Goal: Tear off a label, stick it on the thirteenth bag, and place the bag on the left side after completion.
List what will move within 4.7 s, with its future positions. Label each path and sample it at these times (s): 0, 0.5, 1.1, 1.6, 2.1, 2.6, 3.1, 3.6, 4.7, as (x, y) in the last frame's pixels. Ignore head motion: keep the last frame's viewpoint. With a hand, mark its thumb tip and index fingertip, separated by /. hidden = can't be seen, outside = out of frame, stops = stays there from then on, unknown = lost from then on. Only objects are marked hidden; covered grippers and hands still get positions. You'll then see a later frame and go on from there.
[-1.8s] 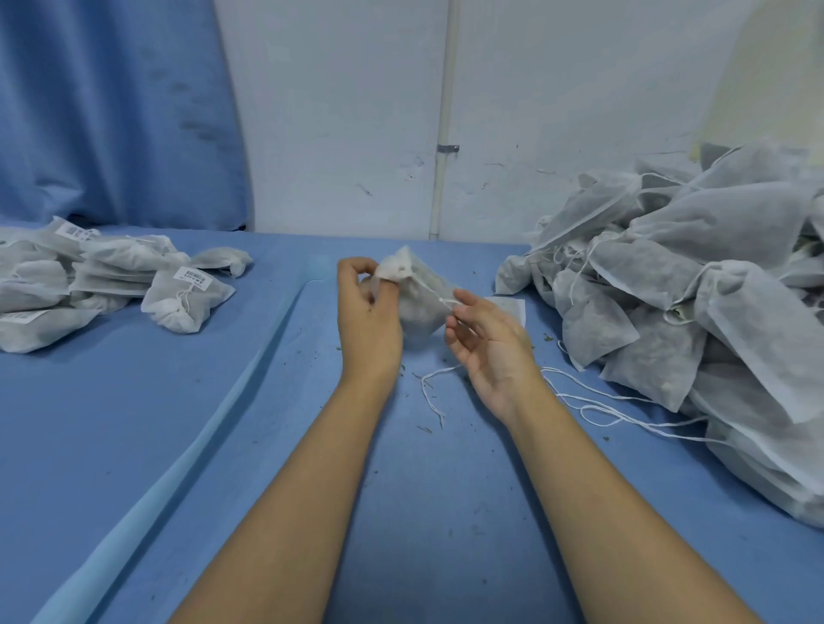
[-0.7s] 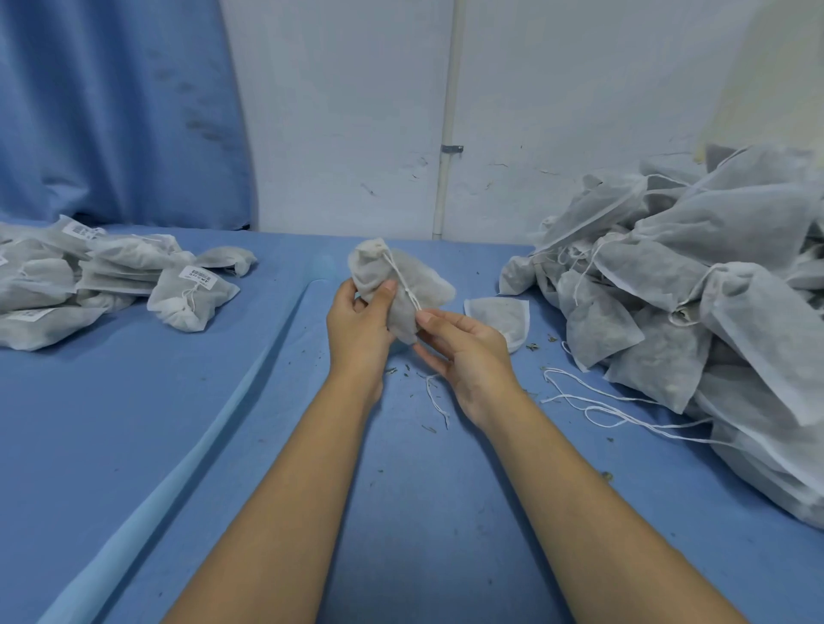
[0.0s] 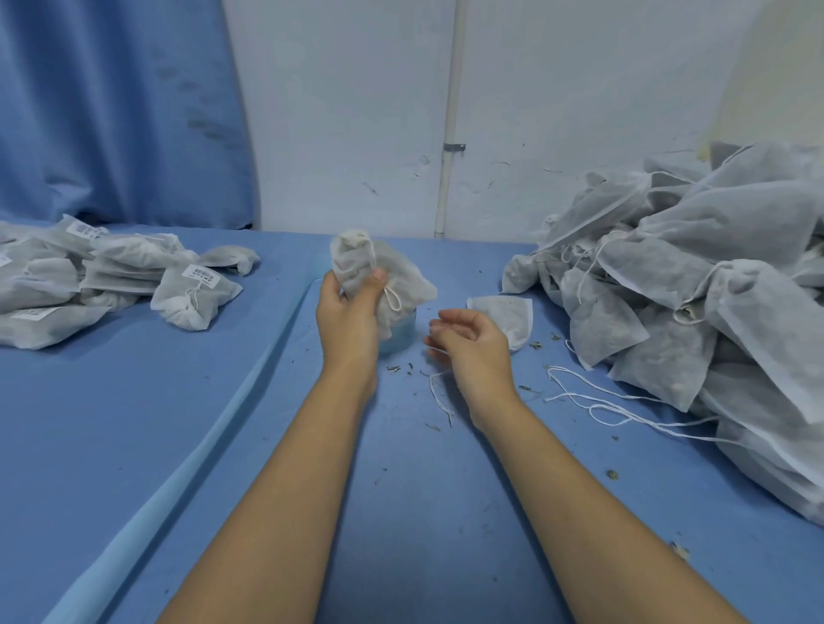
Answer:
white non-woven drawstring bag: (384, 279) (356, 318) (366, 326) (369, 329) (376, 338) (400, 361) (403, 362) (402, 358) (380, 315)
blue label roll with trailing backing strip: (399, 336) (392, 318) (413, 326) (409, 319) (415, 318) (411, 311) (411, 309) (413, 309) (418, 312)
white barcode label: hidden hidden hidden hidden hidden hidden hidden (445, 336) (417, 321)
left hand: (382, 272)/(371, 262) (344, 323)/(343, 299) (350, 334)/(336, 329) (350, 335)/(336, 329) (354, 342)/(339, 342) (386, 359)/(383, 350) (386, 356)/(410, 353) (380, 352)/(378, 344) (385, 318)/(382, 290)
right hand: (433, 329)/(440, 315) (407, 321)/(392, 298) (415, 346)/(417, 311) (396, 322)/(411, 300) (414, 332)/(413, 329) (439, 351)/(429, 316) (437, 351)/(429, 329) (431, 335)/(440, 329) (423, 318)/(426, 299)

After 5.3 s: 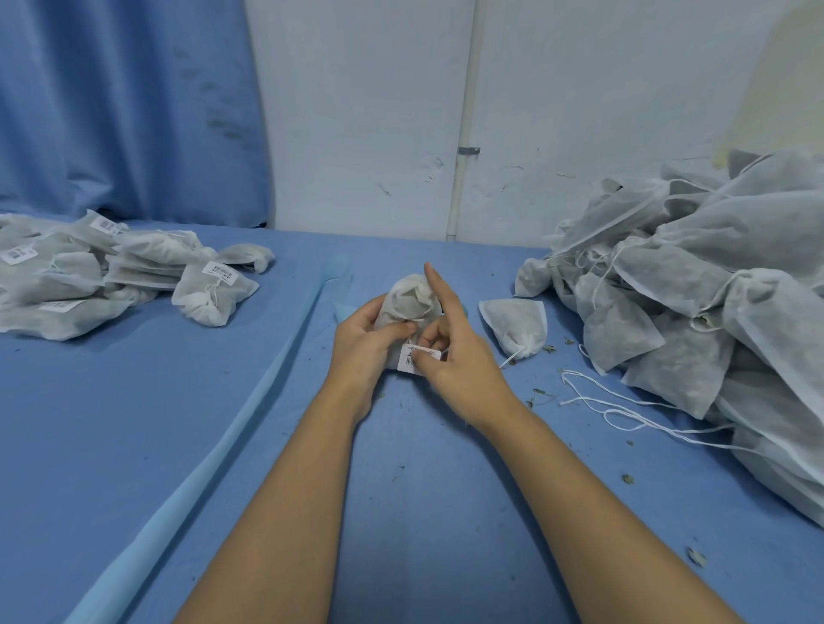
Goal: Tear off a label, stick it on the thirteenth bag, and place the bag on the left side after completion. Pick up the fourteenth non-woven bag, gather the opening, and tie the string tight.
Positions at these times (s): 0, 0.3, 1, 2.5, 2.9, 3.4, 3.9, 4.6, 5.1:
white non-woven drawstring bag: (408, 319) (409, 317) (429, 291) (132, 307) stops
white non-woven drawstring bag: (516, 325) (516, 325) (516, 325) (516, 317) (478, 319) (486, 318) (490, 321) (497, 318) (500, 310)
white barcode label: (417, 359) (418, 353) (436, 315) (114, 286) stops
left hand: (415, 327)/(417, 296) (413, 322)/(412, 296) (422, 306)/(431, 306) (437, 291)/(455, 312) (459, 332)/(470, 344) (465, 333)/(457, 343) (456, 327)/(450, 340) (456, 334)/(461, 311) (469, 350)/(471, 302)
right hand: (417, 350)/(423, 259) (406, 340)/(467, 276) (446, 302)/(435, 306) (500, 345)/(498, 329) (489, 333)/(481, 306) (497, 344)/(479, 324) (480, 348)/(460, 348) (465, 331)/(453, 338) (474, 334)/(471, 331)

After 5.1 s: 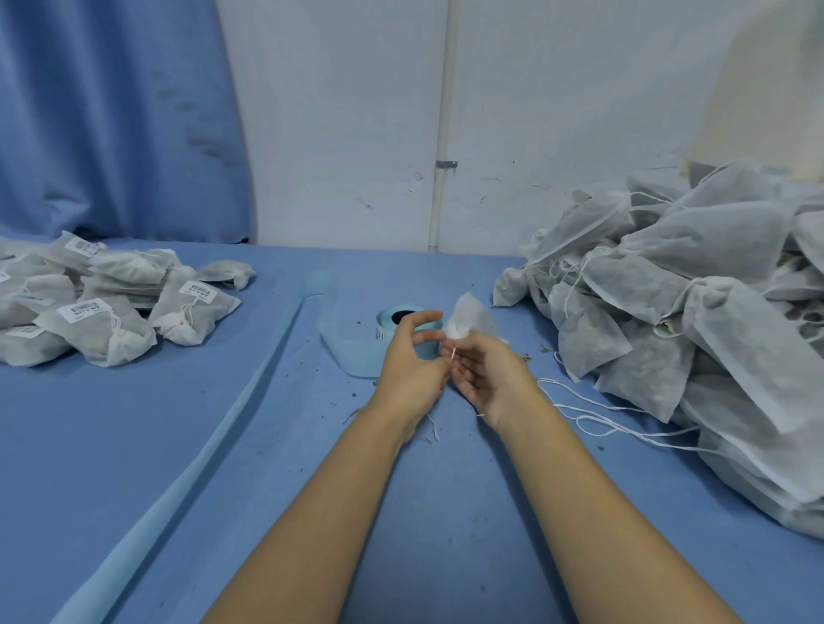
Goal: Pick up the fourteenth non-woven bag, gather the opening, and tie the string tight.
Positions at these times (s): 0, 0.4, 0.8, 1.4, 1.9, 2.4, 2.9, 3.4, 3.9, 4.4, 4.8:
white non-woven drawstring bag: (471, 322) (475, 325) (470, 330) (457, 339) (457, 350) (468, 341) (459, 347) (458, 351) (453, 358) (440, 319) (422, 314)
left hand: (445, 362)/(444, 315) (440, 351)/(436, 359) (457, 355)/(461, 353) (445, 328)/(452, 346) (421, 330)/(429, 340) (421, 328)/(434, 332) (427, 340)/(441, 347) (424, 346)/(439, 352) (421, 374)/(453, 340) (428, 300)/(424, 310) (393, 285)/(394, 281)
right hand: (449, 346)/(446, 343) (464, 342)/(460, 343) (475, 352)/(469, 367) (466, 365)/(455, 309) (451, 377)/(431, 353) (452, 372)/(414, 359) (450, 348)/(442, 337) (464, 340)/(475, 322) (477, 333)/(481, 311) (479, 331)/(481, 310) (446, 337)/(448, 332)

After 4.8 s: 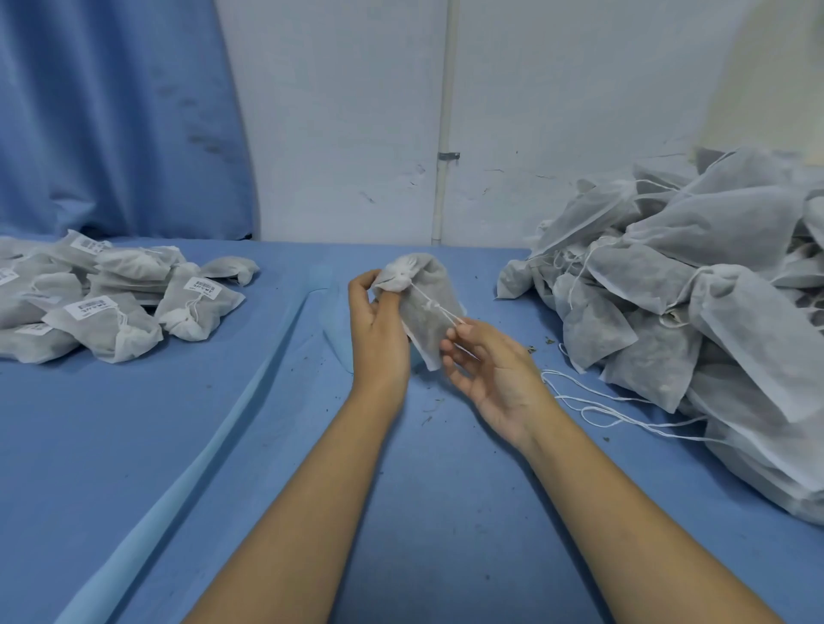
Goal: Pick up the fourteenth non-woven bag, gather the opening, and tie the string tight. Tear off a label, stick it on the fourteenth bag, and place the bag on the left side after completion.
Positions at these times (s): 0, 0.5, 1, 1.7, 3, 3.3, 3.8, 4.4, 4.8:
white non-woven drawstring bag: (425, 306) (428, 313) (417, 314) (394, 361) (388, 360) (377, 340) (379, 334) (383, 332) (390, 323)
white barcode label: hidden hidden hidden hidden (430, 337) (427, 332) (391, 349) (390, 356) (395, 350)
left hand: (395, 278)/(397, 274) (393, 310)/(414, 297) (424, 308)/(413, 300) (379, 348)/(367, 345) (368, 348)/(350, 350) (371, 336)/(378, 314) (382, 334)/(385, 312) (385, 329)/(389, 310) (391, 313)/(395, 300)
right hand: (450, 330)/(451, 324) (450, 327)/(448, 319) (443, 337)/(437, 337) (423, 340)/(442, 324) (432, 340)/(437, 340) (441, 336)/(438, 326) (395, 335)/(405, 310) (384, 346)/(404, 314) (385, 339)/(415, 308)

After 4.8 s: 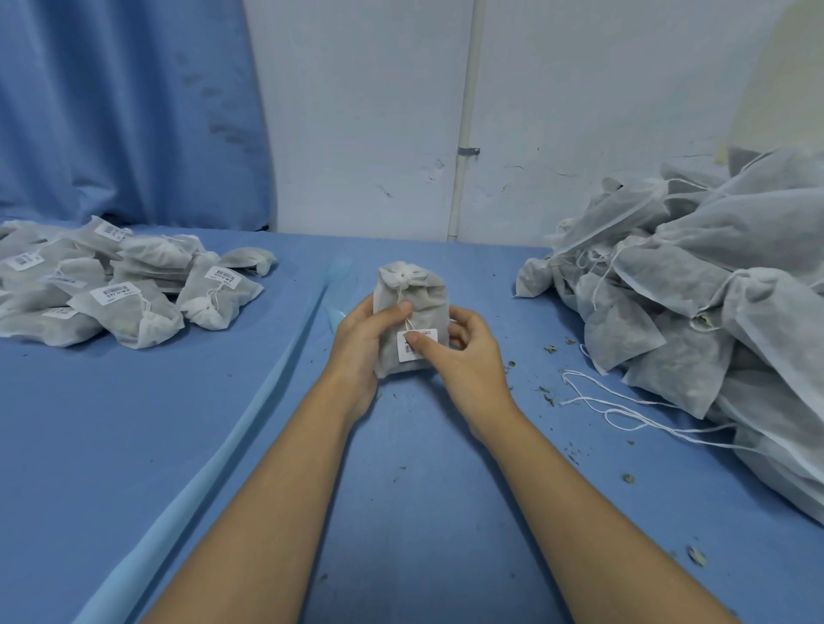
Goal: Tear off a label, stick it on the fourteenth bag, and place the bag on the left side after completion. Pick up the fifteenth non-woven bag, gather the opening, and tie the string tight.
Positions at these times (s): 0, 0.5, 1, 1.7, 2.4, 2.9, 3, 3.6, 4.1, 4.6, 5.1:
white non-woven drawstring bag: (412, 318) (438, 301) (436, 295) (208, 176) (203, 235) stops
white non-woven drawstring bag: (671, 277) (671, 277) (671, 277) (671, 277) (671, 277) (674, 270) (649, 265) (471, 314) (485, 324) (487, 323) (446, 325)
blue label roll with trailing backing strip: (436, 313) (436, 313) (436, 313) (436, 313) (436, 313) (436, 313) (436, 313) (436, 313) (435, 316) (375, 319) (366, 320)
white barcode label: (417, 345) (439, 322) (437, 314) hidden hidden hidden hidden hidden hidden hidden hidden
left hand: (414, 307)/(418, 294) (430, 306)/(438, 310) (424, 301)/(435, 304) (333, 278)/(315, 282) (495, 303)/(517, 300) (512, 305)/(535, 301) (504, 304)/(523, 300) (436, 305)/(437, 310) (449, 328)/(438, 302) (373, 324)/(372, 309) (331, 334)/(357, 294)
right hand: (408, 333)/(438, 303) (436, 309)/(447, 310) (450, 303)/(440, 297) (460, 302)/(456, 311) (548, 307)/(574, 276) (627, 297)/(646, 275) (620, 286)/(621, 266) (510, 323)/(490, 320) (476, 331)/(501, 290) (482, 333)/(504, 290) (435, 337)/(443, 340)

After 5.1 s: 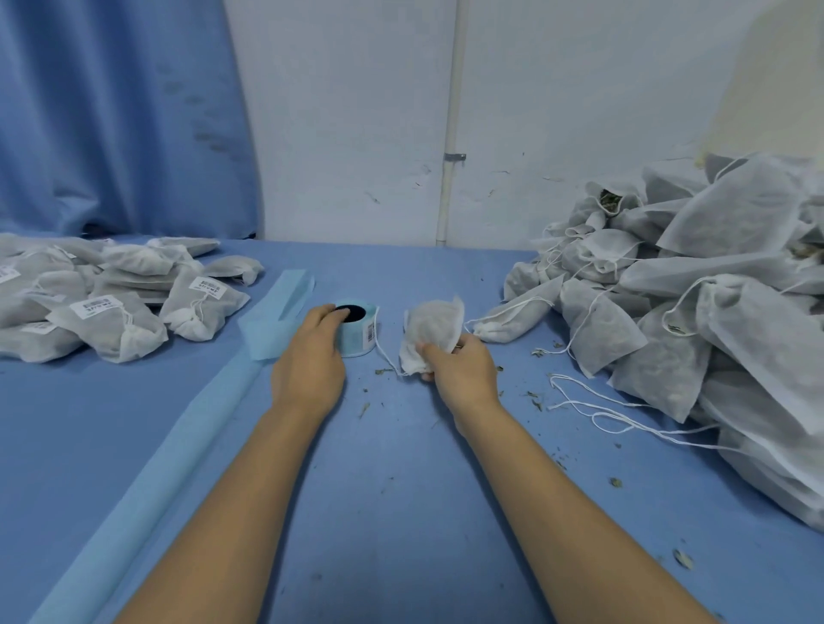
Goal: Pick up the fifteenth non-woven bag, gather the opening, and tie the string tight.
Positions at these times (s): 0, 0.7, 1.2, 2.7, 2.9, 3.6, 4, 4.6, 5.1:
white non-woven drawstring bag: (433, 333) (447, 318) (446, 322) (417, 322) (423, 325) (433, 336) (437, 326) (422, 331) (427, 332)
left hand: (318, 344)/(343, 303) (427, 351)/(430, 360) (423, 351)/(436, 341) (430, 333)/(441, 322) (436, 330)/(448, 340) (402, 320)/(409, 333) (391, 325)/(410, 330) (404, 332)/(414, 344) (406, 336)/(414, 348)
right hand: (423, 344)/(431, 348) (443, 337)/(439, 335) (431, 343)/(423, 364) (459, 343)/(445, 313) (455, 338)/(437, 310) (431, 354)/(405, 341) (422, 352)/(393, 339) (438, 329)/(436, 317) (451, 322)/(465, 306)

